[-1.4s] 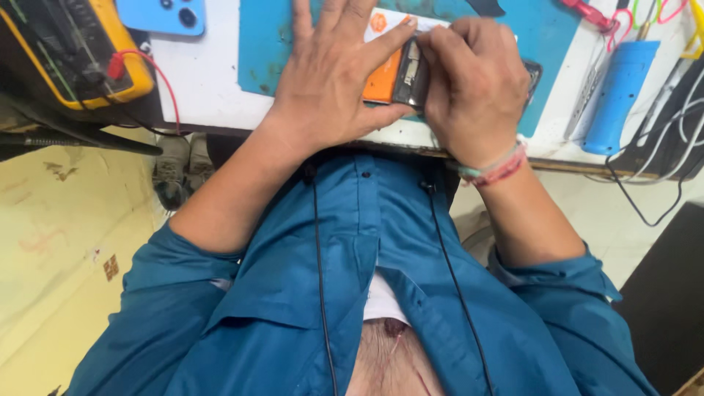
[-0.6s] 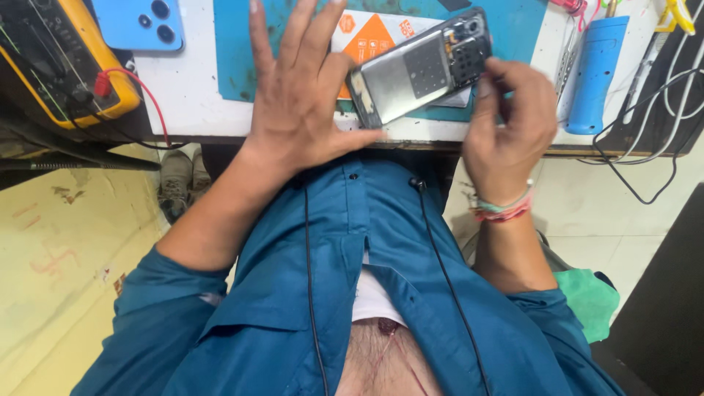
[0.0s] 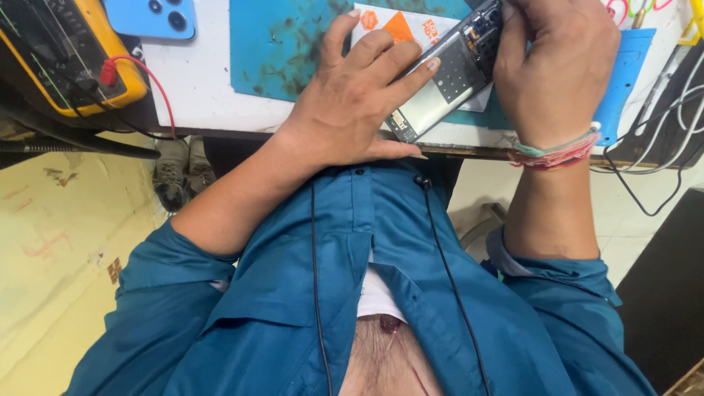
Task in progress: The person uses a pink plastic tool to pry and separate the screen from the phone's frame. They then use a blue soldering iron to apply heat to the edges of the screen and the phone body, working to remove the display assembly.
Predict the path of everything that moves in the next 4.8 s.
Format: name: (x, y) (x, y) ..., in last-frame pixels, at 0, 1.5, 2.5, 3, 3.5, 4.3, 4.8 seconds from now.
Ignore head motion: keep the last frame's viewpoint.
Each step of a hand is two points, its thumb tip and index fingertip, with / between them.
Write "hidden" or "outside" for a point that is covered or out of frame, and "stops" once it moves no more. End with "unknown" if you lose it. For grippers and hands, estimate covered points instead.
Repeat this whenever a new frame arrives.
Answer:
right hand: (523, 21)/(511, 7) (504, 34)/(489, 22) (505, 12)/(497, 3) (479, 35)/(478, 35) (484, 41)/(483, 48) (506, 21)/(495, 24) outside/(556, 7)

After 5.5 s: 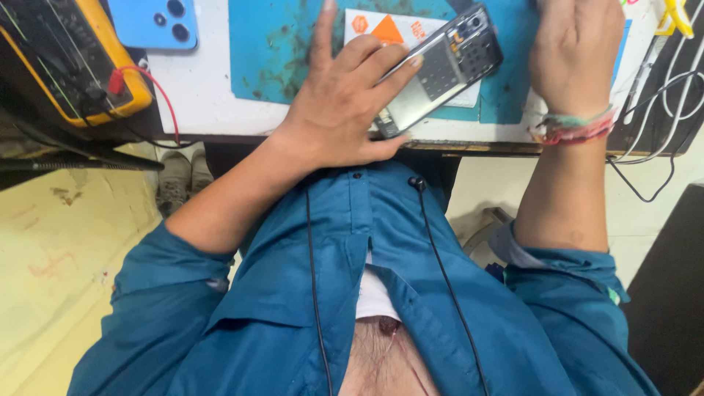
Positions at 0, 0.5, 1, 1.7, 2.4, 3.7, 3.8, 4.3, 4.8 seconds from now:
opened smartphone: (433, 73) (408, 69) stops
pink utility knife: hidden (542, 88) (469, 141) (470, 124) (478, 105) (528, 67) (502, 77) (504, 72) (512, 68)
left hand: (396, 139)/(404, 66) (382, 119)/(388, 58) (406, 116)/(405, 50) (404, 117)/(408, 55) (406, 115)/(413, 54) (407, 113)/(414, 48) stops
right hand: outside/(554, 8) (554, 66)/(581, 27) (457, 118)/(467, 102) (464, 98)/(468, 81) (464, 84)/(472, 65) (490, 45)/(494, 27) (476, 49)/(478, 44) (467, 42)/(467, 26) (488, 39)/(490, 25)

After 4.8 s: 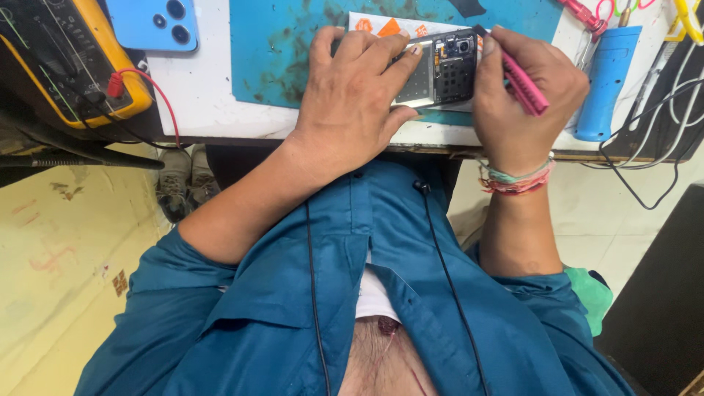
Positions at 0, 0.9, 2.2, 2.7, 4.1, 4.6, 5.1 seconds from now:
opened smartphone: (409, 72) (404, 73) (411, 66) (412, 64) (413, 65) (414, 63) (420, 61)
pink utility knife: (515, 75) (529, 129) (512, 123) (503, 126) (495, 130) (463, 144) (495, 129)
left hand: (410, 117)/(415, 52) (408, 115)/(413, 52) (408, 109)/(396, 49) (406, 109)/(395, 45) (410, 108)/(400, 44) (412, 105)/(401, 40) (411, 119)/(400, 47)
right hand: (491, 46)/(494, 32) (499, 106)/(495, 100) (475, 85)/(483, 82) (476, 84)/(482, 83) (471, 84)/(477, 84) (444, 104)/(449, 99) (457, 87)/(462, 84)

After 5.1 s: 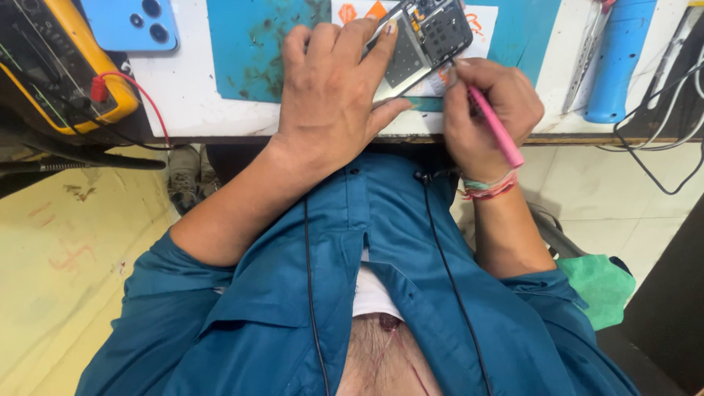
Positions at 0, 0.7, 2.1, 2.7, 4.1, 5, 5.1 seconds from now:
pink utility knife: (489, 118) (474, 127) (491, 101) (492, 104) (539, 7) (529, 16) (529, 16)
right hand: (448, 74)/(453, 71) (435, 90)/(439, 89) (473, 62)/(470, 56) (472, 53)/(462, 44) (550, 19)/(567, 24) (573, 59)/(620, 36) (566, 70)/(644, 38)

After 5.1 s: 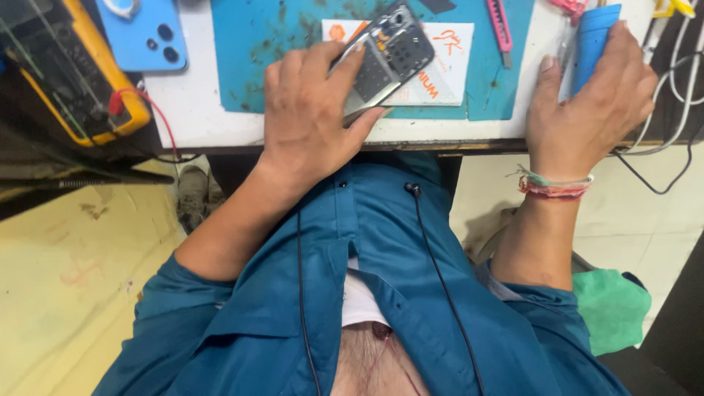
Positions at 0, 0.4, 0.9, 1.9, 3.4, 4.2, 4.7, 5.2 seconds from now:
opened smartphone: (373, 66) (369, 63) (359, 69) (361, 62) (362, 82) (364, 81) (365, 80) (371, 75)
blue soldering tool: (594, 57) (650, 75) (479, 145) (475, 150) (472, 155) (458, 163) (433, 176) (421, 180)
left hand: (377, 114)/(355, 46) (381, 115)/(352, 47) (408, 102)/(419, 55) (416, 115)/(418, 43) (336, 145)/(340, 91) (337, 145)/(340, 89) (340, 143)/(342, 87) (346, 143)/(348, 81)
right hand: (546, 69)/(616, 32) (612, 85)/(668, 53) (455, 146)/(490, 125) (457, 153)/(491, 139) (456, 156)/(490, 141) (442, 164)/(472, 149) (423, 179)/(449, 158) (421, 187)/(432, 163)

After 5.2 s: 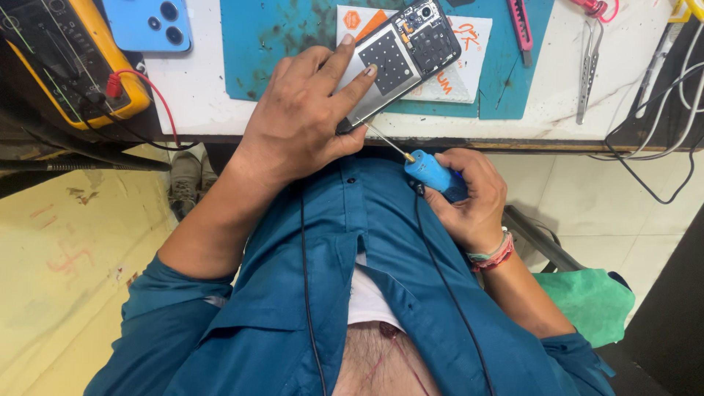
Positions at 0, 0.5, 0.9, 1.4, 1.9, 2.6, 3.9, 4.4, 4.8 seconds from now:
opened smartphone: (392, 66) (392, 65) (398, 60) (397, 59) (398, 58) (400, 57) (400, 57) (402, 47) (403, 39)
left hand: (360, 135)/(368, 71) (358, 143)/(351, 80) (366, 142)/(349, 76) (367, 142)/(348, 77) (366, 140)/(347, 76) (368, 142)/(348, 73) (366, 143)/(352, 74) (364, 134)/(358, 69) (375, 125)/(365, 48)

